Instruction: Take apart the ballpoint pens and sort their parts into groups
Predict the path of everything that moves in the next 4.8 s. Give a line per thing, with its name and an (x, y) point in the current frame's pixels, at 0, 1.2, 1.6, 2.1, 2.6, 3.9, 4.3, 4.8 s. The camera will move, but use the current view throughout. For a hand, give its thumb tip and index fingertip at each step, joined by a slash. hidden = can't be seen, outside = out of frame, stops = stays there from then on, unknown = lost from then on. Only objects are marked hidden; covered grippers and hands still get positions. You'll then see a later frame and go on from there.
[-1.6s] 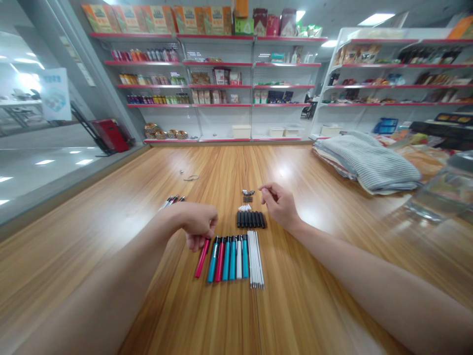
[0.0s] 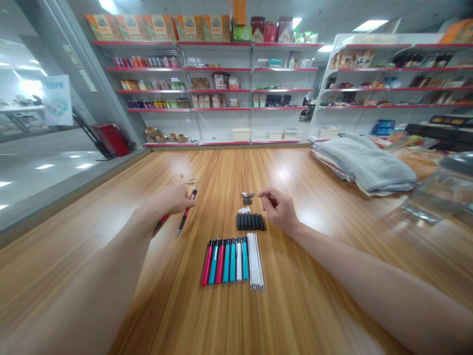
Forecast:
red ballpoint pen: (187, 211) (236, 198) (238, 201) (239, 200) (243, 198) (233, 196) (225, 189) (225, 189)
black pen grip: (182, 224) (256, 199) (258, 199) (259, 199) (259, 198) (248, 195) (238, 184) (238, 184)
silver pen tip: (179, 234) hidden hidden hidden hidden (262, 196) (261, 186) (257, 189)
left hand: (194, 205)/(186, 206) (228, 195)/(225, 206) (231, 198)/(228, 209) (232, 197)/(230, 205) (234, 200)/(233, 195) (224, 194)/(222, 204) (216, 189)/(215, 200) (216, 189)/(214, 198)
right hand: (264, 199)/(259, 199) (264, 198)/(267, 211) (266, 197)/(270, 210) (266, 196)/(271, 209) (266, 195)/(271, 209) (268, 194)/(264, 201) (264, 184)/(265, 191) (263, 188)/(260, 188)

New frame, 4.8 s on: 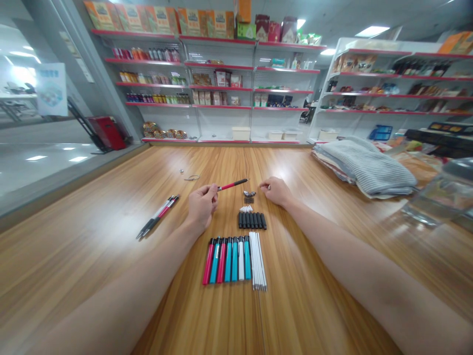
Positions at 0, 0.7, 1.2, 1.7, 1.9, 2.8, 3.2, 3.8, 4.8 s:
right hand: (264, 187)/(261, 187) (258, 187)/(260, 190) (256, 186)/(259, 192) (256, 189)/(256, 191) (255, 189)/(256, 191) (252, 184)/(251, 190) (249, 185)/(246, 191) stops

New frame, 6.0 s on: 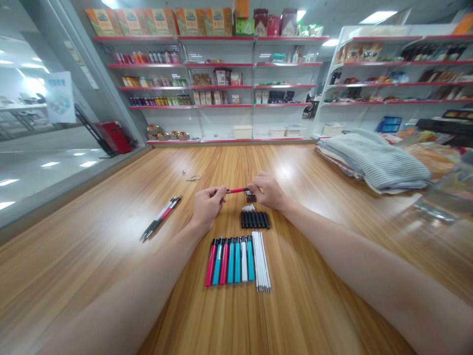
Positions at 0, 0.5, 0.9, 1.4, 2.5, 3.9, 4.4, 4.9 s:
left hand: (227, 188)/(225, 200) (238, 195)/(236, 193) (239, 199)/(238, 192) (240, 200)/(238, 195) (239, 200)/(237, 195) (236, 197)/(234, 202) stops
right hand: (249, 186)/(256, 195) (242, 193)/(248, 195) (243, 194)/(247, 196) (244, 194)/(245, 192) (246, 191)/(249, 195) (253, 188)/(247, 187) (249, 191)/(244, 188) (252, 191)/(243, 186)

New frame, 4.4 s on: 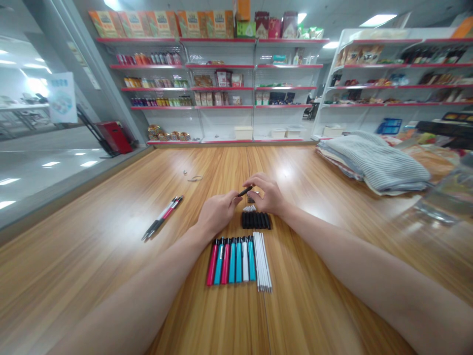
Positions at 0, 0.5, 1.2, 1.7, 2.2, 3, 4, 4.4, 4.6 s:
black pen grip: (246, 190) (246, 190) (248, 187) (272, 176) (271, 180) (278, 218) (272, 217) stops
left hand: (241, 200)/(239, 200) (238, 199)/(236, 201) (237, 199)/(234, 204) (235, 199)/(232, 204) (235, 199)/(231, 205) stops
right hand: (250, 192)/(245, 189) (253, 192)/(244, 187) (254, 187)/(248, 186) (264, 174)/(264, 177) (264, 179)/(267, 184) (273, 213)/(276, 214) (278, 213)/(270, 210) stops

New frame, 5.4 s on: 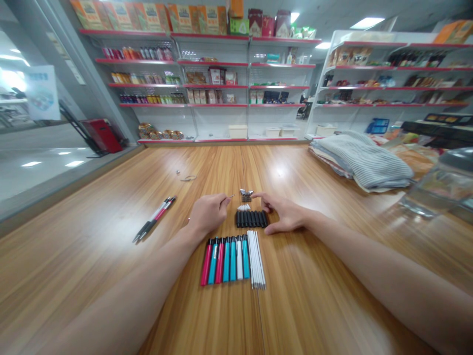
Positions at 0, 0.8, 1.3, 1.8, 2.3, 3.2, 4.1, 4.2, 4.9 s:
small pen spring: hidden hidden hidden (260, 197) (255, 199) (253, 196) stops
white ink refill: hidden hidden (247, 206) (233, 195) (235, 198) (238, 200) stops
left hand: (229, 200)/(226, 207) (234, 202)/(233, 206) (240, 211)/(241, 211) (231, 199)/(229, 203) (233, 200)/(232, 204) (236, 204)/(236, 206) stops
right hand: (268, 233)/(255, 198) (259, 215)/(255, 197) (258, 204)/(259, 207) (262, 194)/(263, 197) (260, 196)/(257, 197) (256, 197)/(256, 197) (254, 198)/(254, 198) unknown

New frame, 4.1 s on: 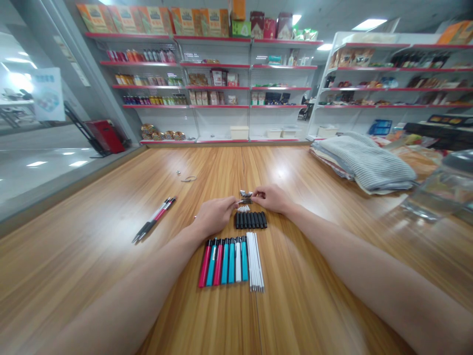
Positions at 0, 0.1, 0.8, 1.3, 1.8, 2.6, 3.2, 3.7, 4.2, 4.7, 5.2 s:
white ink refill: (239, 202) (239, 202) (239, 202) (239, 200) (276, 208) (298, 206) (295, 261) (291, 320) (270, 254) (272, 267) (268, 254)
left hand: (236, 205)/(236, 208) (237, 206)/(236, 208) (236, 205)/(237, 207) (238, 204)/(238, 207) (231, 200)/(233, 202) stops

